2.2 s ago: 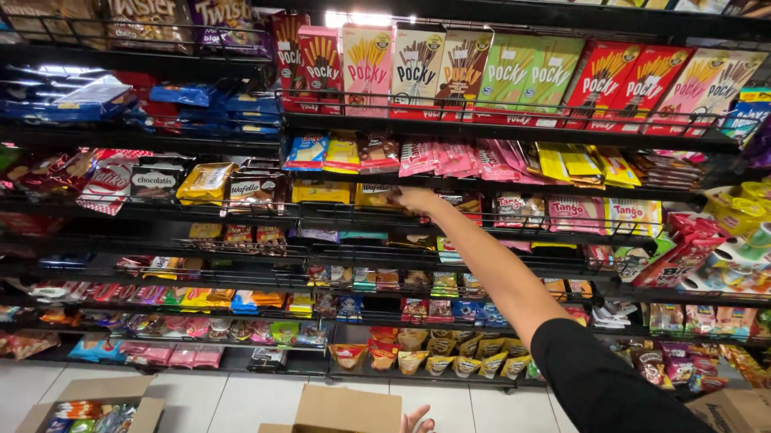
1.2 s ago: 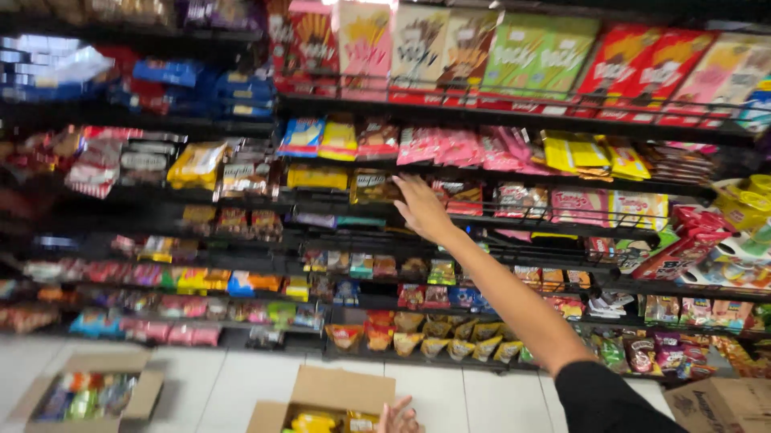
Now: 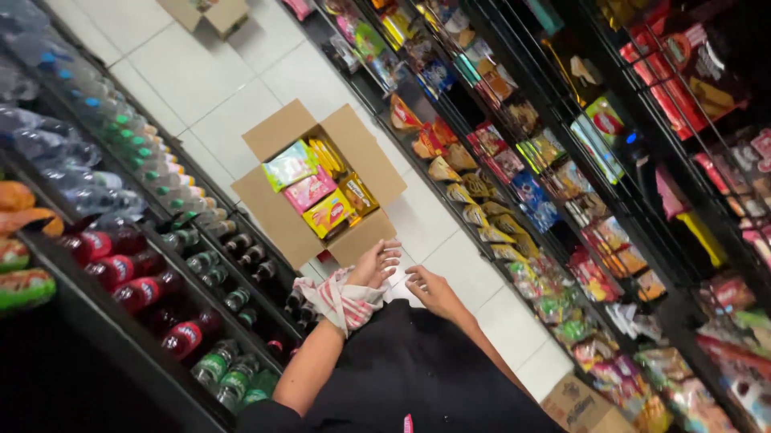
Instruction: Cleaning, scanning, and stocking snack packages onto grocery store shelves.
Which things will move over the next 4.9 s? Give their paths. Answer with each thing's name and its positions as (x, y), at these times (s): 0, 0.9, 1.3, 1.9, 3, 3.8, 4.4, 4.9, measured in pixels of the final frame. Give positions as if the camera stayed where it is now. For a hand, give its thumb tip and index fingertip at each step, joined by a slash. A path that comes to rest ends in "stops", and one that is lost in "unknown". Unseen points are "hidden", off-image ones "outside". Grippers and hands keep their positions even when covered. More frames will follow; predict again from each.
gold Wafello wafer pack: (358, 195) (358, 195) (358, 195) (358, 195) (350, 64) (464, 142) (511, 123) (525, 145)
red and white checked cloth: (340, 300) (324, 284) (308, 266) (264, 225) (252, 129) (376, 178) (445, 151) (566, 149)
left hand: (381, 242)/(397, 246) (363, 219)/(380, 223) (344, 197)/(361, 199) (289, 151)/(309, 150) (295, 63)/(318, 65) (458, 125)/(493, 156) (470, 93)/(503, 125) (493, 118)/(537, 143)
right hand: (407, 283)/(407, 272) (413, 271)/(413, 262) (392, 242)/(390, 236) (333, 123)/(335, 119) (371, 59)/(375, 59) (453, 133)/(482, 115) (474, 194)/(496, 170) (479, 178)/(525, 156)

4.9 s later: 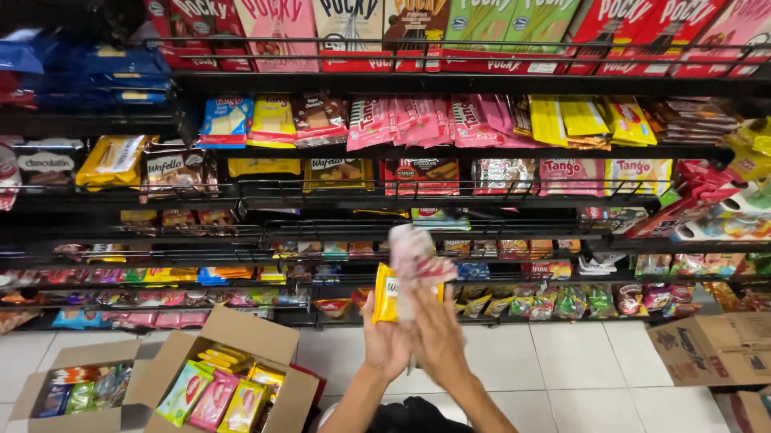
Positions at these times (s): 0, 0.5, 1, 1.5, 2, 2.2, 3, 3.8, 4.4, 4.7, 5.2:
gold Wafello wafer pack: (395, 292) (395, 288) (417, 305) (409, 302) (398, 303) (373, 310) (373, 308) (403, 320) (406, 313) (399, 307) (404, 324)
red and white checked cloth: (417, 265) (401, 262) (382, 268) (373, 273) (348, 301) (396, 270) (416, 321) (365, 340) (350, 321) (367, 328) (374, 295)
left hand: (370, 292)/(405, 274) (368, 294)/(399, 274) (371, 307)/(394, 288) (364, 317)/(382, 294) (346, 316)/(378, 299) (340, 314)/(366, 286) (338, 316)/(355, 279) (359, 332)/(384, 320) (355, 320)/(380, 300) (359, 316)/(381, 300) (376, 323)/(392, 307)
right hand: (402, 326)/(405, 290) (384, 321)/(394, 278) (372, 352)/(378, 299) (362, 360)/(365, 303) (354, 384)/(356, 330) (378, 337)/(386, 291) (425, 339)/(425, 311) (394, 391)/(384, 358) (369, 394)/(364, 344) (391, 400)/(385, 347) (381, 345)/(386, 298)

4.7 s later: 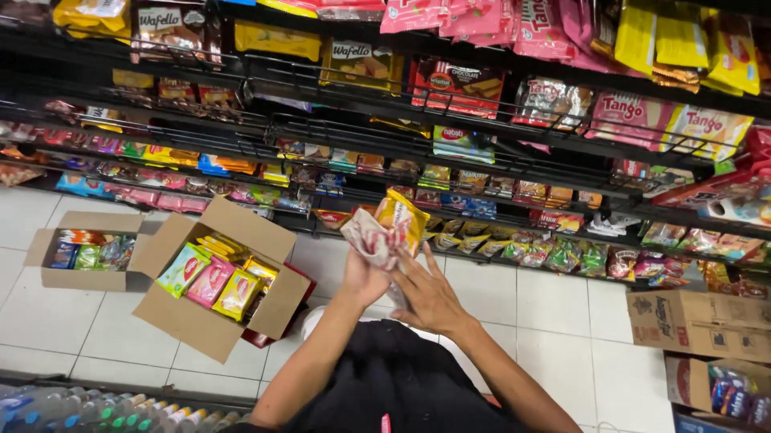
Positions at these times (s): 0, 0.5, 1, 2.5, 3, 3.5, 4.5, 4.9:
gold Wafello wafer pack: (401, 220) (405, 237) (386, 250) (370, 237) (373, 222) (385, 215) (399, 212) (400, 213)
red and white checked cloth: (372, 241) (386, 210) (403, 212) (334, 332) (333, 313) (314, 299) (349, 317) (348, 318)
black handheld barcode scanner: hidden hidden hidden (499, 144) (486, 158) (412, 276) (442, 256) (442, 258)
left hand: (364, 227)/(389, 214) (381, 237)/(400, 223) (359, 241)/(375, 216) (343, 231)/(375, 215) (344, 213)/(380, 200) (361, 208)/(392, 201) (400, 228)/(397, 222) (401, 228)/(396, 217)
right hand: (386, 312)/(388, 263) (386, 263)/(398, 214) (418, 246)/(421, 221) (482, 145)/(489, 133) (484, 188)/(497, 162) (415, 301)/(418, 284) (424, 274)/(421, 275) (424, 273)/(423, 275)

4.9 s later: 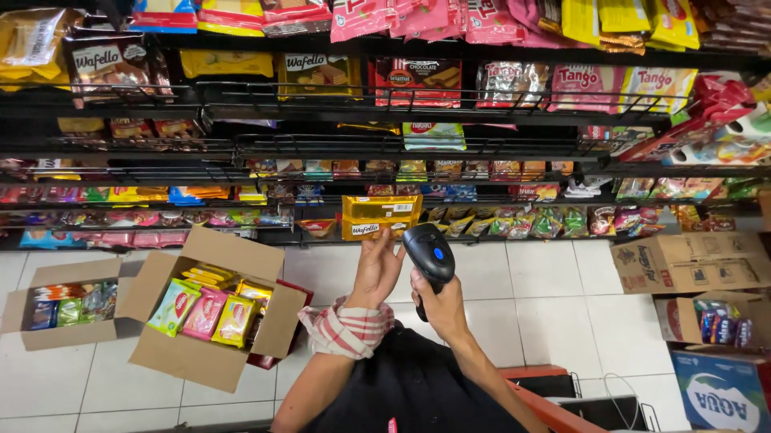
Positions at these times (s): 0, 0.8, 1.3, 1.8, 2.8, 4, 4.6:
gold Wafello wafer pack: (381, 216) (350, 242) (349, 228) (340, 134) (326, 60) (306, 73) (306, 73)
red and white checked cloth: (346, 330) (329, 340) (325, 326) (313, 276) (279, 219) (262, 323) outside
black handheld barcode scanner: (429, 256) (475, 129) (481, 136) stops
left hand: (384, 231)/(378, 220) (334, 236)/(358, 221) (338, 219)/(354, 194) (326, 162)/(338, 141) (275, 91)/(315, 74) (235, 229)/(259, 212) (191, 367)/(209, 341)
right hand: (414, 272)/(413, 274) (464, 139)/(479, 116) (379, 232)/(382, 201) (348, 179)/(335, 129) (348, 59)/(364, 68) (332, 144)/(329, 139) (280, 311)/(285, 308)

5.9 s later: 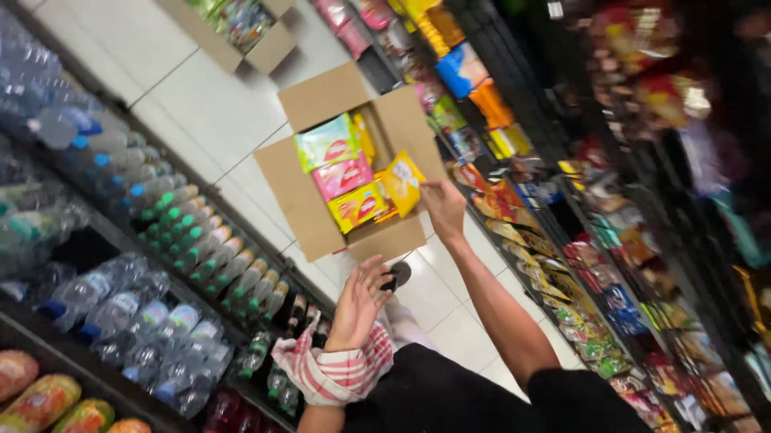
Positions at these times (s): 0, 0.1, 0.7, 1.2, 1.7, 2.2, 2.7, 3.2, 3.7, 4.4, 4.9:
bright yellow Wafello wafer pack: (402, 183) (430, 204) outside outside outside outside outside outside outside outside outside
red and white checked cloth: (334, 364) (340, 362) (418, 403) (467, 395) (455, 418) outside outside outside outside outside outside
left hand: (356, 269)/(379, 258) (375, 270)/(398, 261) (502, 349)/(536, 381) (578, 352)/(604, 352) (571, 363)/(589, 369) (602, 418)/(632, 420) (567, 424)/(591, 421) (559, 418)/(574, 399) outside (594, 413)/(629, 431) (572, 421)/(594, 416)
right hand: (422, 190)/(426, 184) (449, 211)/(454, 206) (556, 384)/(566, 375) outside outside/(455, 401) outside outside outside outside outside outside

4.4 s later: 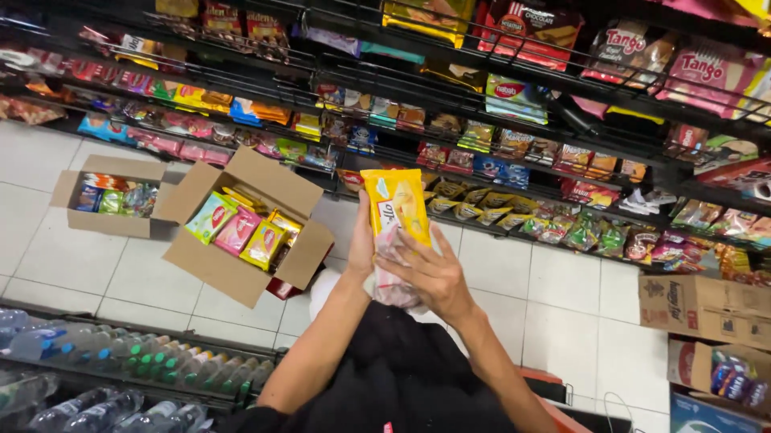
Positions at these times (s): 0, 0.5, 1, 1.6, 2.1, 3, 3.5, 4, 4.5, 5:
bright yellow Wafello wafer pack: (396, 210) (401, 211) (378, 212) (399, 241) (386, 238) (390, 238) (389, 247) (386, 222) (400, 243) (388, 218)
red and white checked cloth: (395, 274) (394, 257) (410, 274) (423, 252) (408, 251) (390, 247) (413, 229) (372, 268) (417, 228) (410, 259)
left hand: (359, 193)/(404, 185) (364, 212)/(403, 203) (366, 207)/(380, 200) (399, 227)/(415, 218) (360, 207)/(411, 205) (363, 214)/(411, 213) (366, 207)/(414, 208) (344, 196)/(398, 189) (385, 214)/(416, 210) (378, 201)/(390, 184)
right hand: (402, 278)/(384, 260) (405, 271)/(392, 241) (430, 270)/(418, 236) (429, 253)/(416, 226) (409, 253)/(403, 223) (398, 256)/(390, 230) (417, 235)/(412, 209) (389, 275)/(374, 261) (422, 244)/(419, 209) (427, 248)/(423, 234)

